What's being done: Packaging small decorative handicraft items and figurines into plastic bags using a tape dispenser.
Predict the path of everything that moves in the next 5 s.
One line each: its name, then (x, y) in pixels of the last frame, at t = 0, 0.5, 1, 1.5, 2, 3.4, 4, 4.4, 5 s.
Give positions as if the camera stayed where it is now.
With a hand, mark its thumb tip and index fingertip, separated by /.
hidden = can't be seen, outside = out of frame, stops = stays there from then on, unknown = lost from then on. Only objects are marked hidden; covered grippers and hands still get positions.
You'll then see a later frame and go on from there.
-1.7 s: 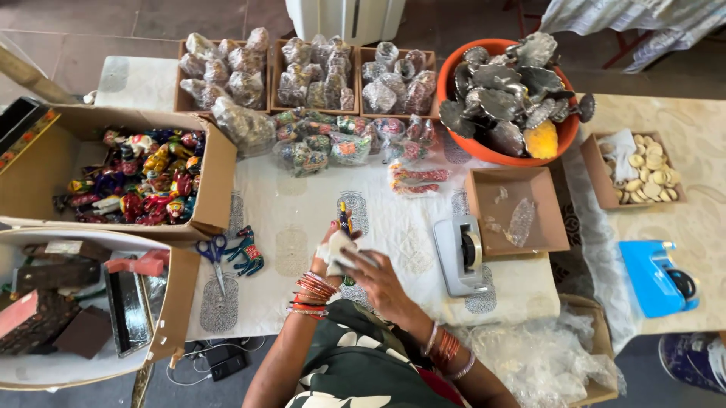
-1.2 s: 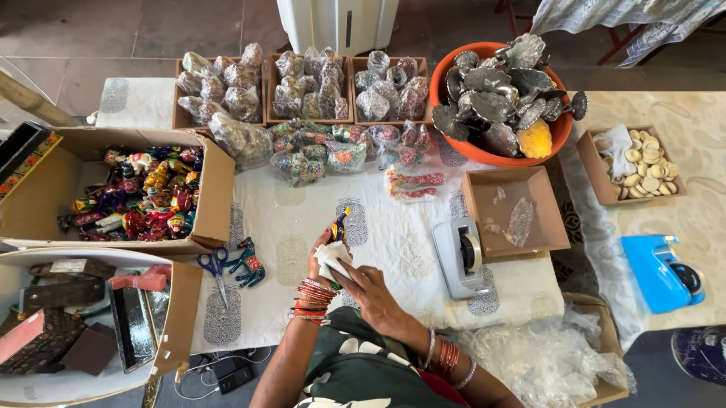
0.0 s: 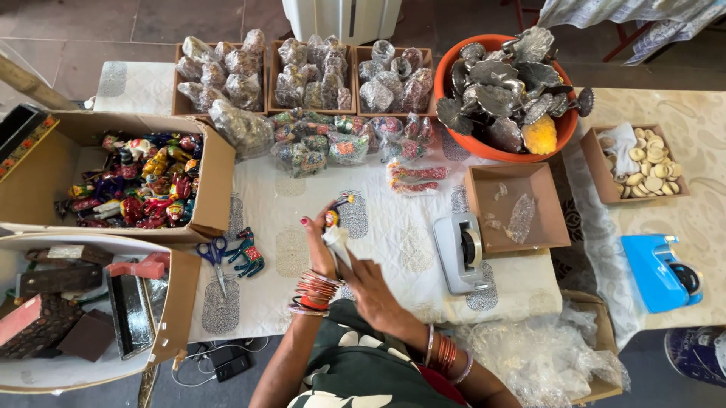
painted peacock figurine with green tail: (334, 223) (330, 221) (333, 223) (342, 254) (346, 250) (336, 268) (335, 252) (345, 252) (338, 259)
small white wiping cloth: (336, 243) (337, 244) (339, 237) (342, 227) (342, 212) (339, 232) (330, 243) (343, 214) (329, 227)
left hand: (303, 220)/(334, 203) (297, 219)/(331, 197) (299, 218)/(337, 200) (312, 224)/(337, 212) (329, 226)/(341, 214) (341, 243)/(351, 246) (318, 222)/(340, 223) (310, 221)/(353, 221) (299, 223)/(338, 214)
right hand: (356, 287)/(339, 256) (356, 288)/(338, 254) (366, 281)/(343, 242) (367, 272)/(346, 231) (369, 254)/(346, 215) (364, 250)/(339, 228) (361, 263)/(331, 252) (371, 245)/(344, 216) (362, 254)/(335, 229)

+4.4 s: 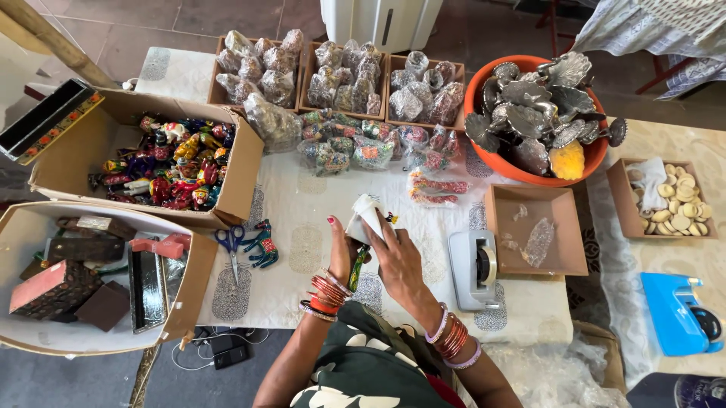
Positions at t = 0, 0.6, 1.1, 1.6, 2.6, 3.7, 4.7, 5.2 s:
painted peacock figurine with green tail: (360, 255) (352, 261) (352, 259) (358, 235) (362, 238) (361, 256) (376, 251) (380, 247)
small white wiping cloth: (363, 216) (347, 228) (353, 225) (371, 211) (372, 208) (367, 221) (381, 208) (378, 216)
left hand: (329, 220)/(370, 225) (318, 221)/(356, 217) (321, 219)/(357, 217) (353, 225)/(358, 218) (356, 228)/(361, 226) (353, 231)/(362, 227) (371, 236)/(378, 232) (373, 240)/(377, 229)
right hand: (388, 251)/(364, 219) (377, 259)/(354, 231) (380, 265)/(355, 226) (392, 253)/(375, 211) (388, 247)/(377, 207) (383, 257)/(368, 221) (387, 247)/(381, 223) (387, 262)/(380, 224)

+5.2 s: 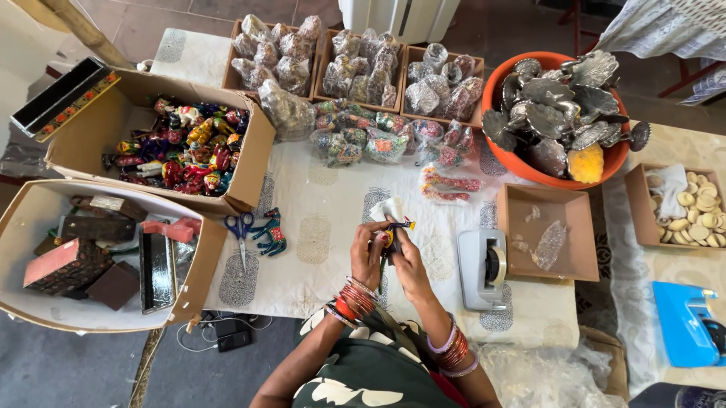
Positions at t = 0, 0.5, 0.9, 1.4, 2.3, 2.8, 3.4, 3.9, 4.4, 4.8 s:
painted peacock figurine with green tail: (388, 241) (386, 250) (379, 246) (375, 251) (379, 262) (383, 265) (386, 261) (377, 260) (370, 266) (383, 259)
small white wiping cloth: (387, 211) (412, 211) (403, 221) (386, 224) (403, 227) (403, 217) (400, 218) (392, 234) (380, 242) (404, 238)
left hand: (382, 235)/(386, 224) (377, 233)/(391, 230) (372, 225)/(386, 222) (368, 224)/(380, 222) (387, 239)/(388, 234) (393, 245)/(398, 243) (392, 245)/(398, 245) (386, 247)/(393, 238) (380, 247)/(381, 235) (390, 250)/(392, 240)
right hand: (393, 257)/(389, 219) (404, 251)/(416, 207) (394, 258)/(401, 219) (390, 262)/(393, 228) (404, 247)/(415, 211) (413, 240)/(422, 212) (416, 246)/(423, 209) (406, 255)/(410, 226) (400, 256)/(403, 229) (403, 248)/(406, 220)

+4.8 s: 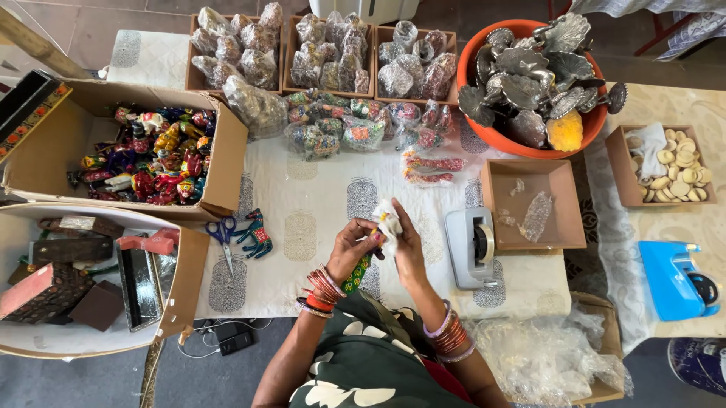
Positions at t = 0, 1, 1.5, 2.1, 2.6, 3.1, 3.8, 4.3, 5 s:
painted peacock figurine with green tail: (368, 249) (362, 241) (350, 219) (353, 219) (351, 225) (352, 234) (363, 237) (339, 229) (351, 227)
small white wiping cloth: (388, 226) (370, 227) (352, 247) (355, 238) (353, 246) (371, 238) (373, 210) (378, 245) (347, 251)
left hand: (374, 240)/(375, 229) (360, 224)/(359, 210) (346, 219)/(344, 205) (343, 218)/(345, 206) (347, 216)/(344, 197) (347, 217)/(346, 218) (360, 221)/(357, 221) (326, 210)/(332, 209) (331, 216)/(351, 214)
right hand: (387, 236)/(388, 208) (381, 243)/(378, 211) (370, 276)/(360, 239) (376, 262)/(366, 226) (374, 277)/(356, 243) (384, 242)/(378, 211) (372, 231)/(375, 208) (379, 266)/(370, 256) (365, 266)/(352, 246)

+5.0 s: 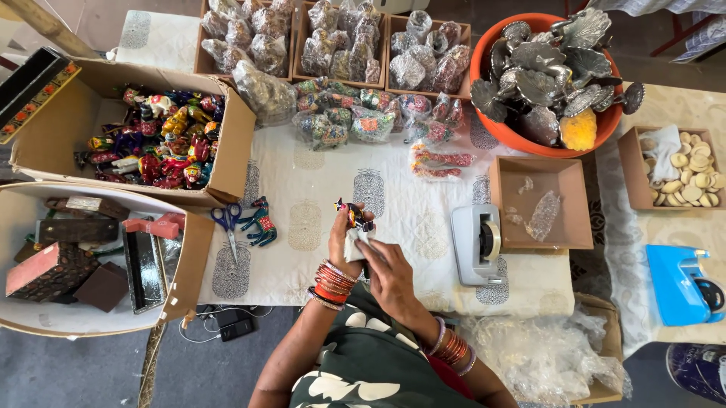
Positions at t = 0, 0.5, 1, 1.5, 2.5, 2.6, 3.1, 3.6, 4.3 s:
small white wiping cloth: (355, 245) (360, 241) (363, 240) (368, 239) (367, 245) (361, 243) (361, 245) (371, 239) (363, 235)
left hand: (341, 209)/(361, 208) (347, 210)/(364, 207) (351, 207)/(365, 206) (353, 209)/(366, 207) (334, 205)/(349, 202) (345, 209)/(363, 208) (346, 211)/(363, 209) (345, 209)/(365, 207) (355, 212)/(368, 212)
right hand: (373, 261)/(361, 241) (373, 253)/(366, 237) (374, 257)/(366, 241) (382, 250)/(375, 234) (386, 271)/(367, 255) (381, 259)/(361, 242) (385, 259)/(366, 235) (389, 248)/(376, 221) (396, 249)/(374, 226)

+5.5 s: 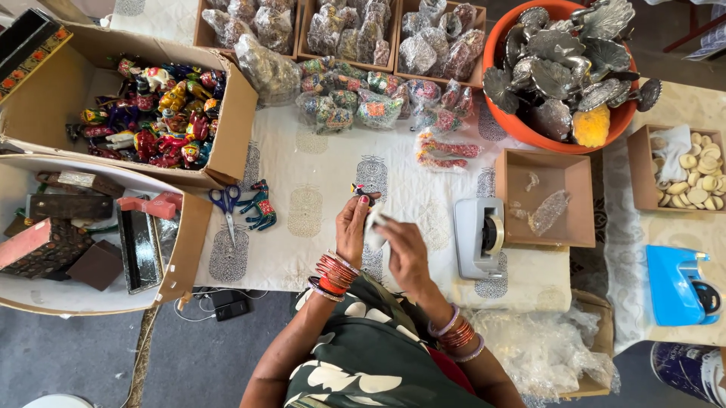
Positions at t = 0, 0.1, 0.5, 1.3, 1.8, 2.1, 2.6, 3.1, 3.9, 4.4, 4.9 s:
painted peacock figurine with green tail: (365, 199) (365, 200) (365, 201) (367, 223) (367, 215) (371, 215) (365, 212) (359, 209) (357, 210) (360, 208) (362, 206)
small white wiping cloth: (374, 227) (371, 225) (372, 225) (371, 212) (375, 216) (381, 211) (375, 216) (369, 219) (365, 228) (366, 228) (371, 223)
left hand: (364, 198)/(378, 196) (364, 199)/(378, 198) (363, 202)/(376, 202) (354, 209)/(388, 206) (354, 209)/(368, 205) (380, 222)/(363, 197) (357, 210)/(361, 201) (340, 204)/(354, 203) (341, 204)/(352, 204) (349, 198)/(357, 207) (356, 199)/(360, 208)
right hand: (394, 234)/(381, 222) (387, 238)/(374, 225) (390, 241)/(378, 225) (389, 242)/(374, 222) (390, 246)/(373, 222) (389, 227)/(382, 213) (387, 250)/(380, 223) (387, 241)/(374, 220) (379, 250)/(363, 239) stops

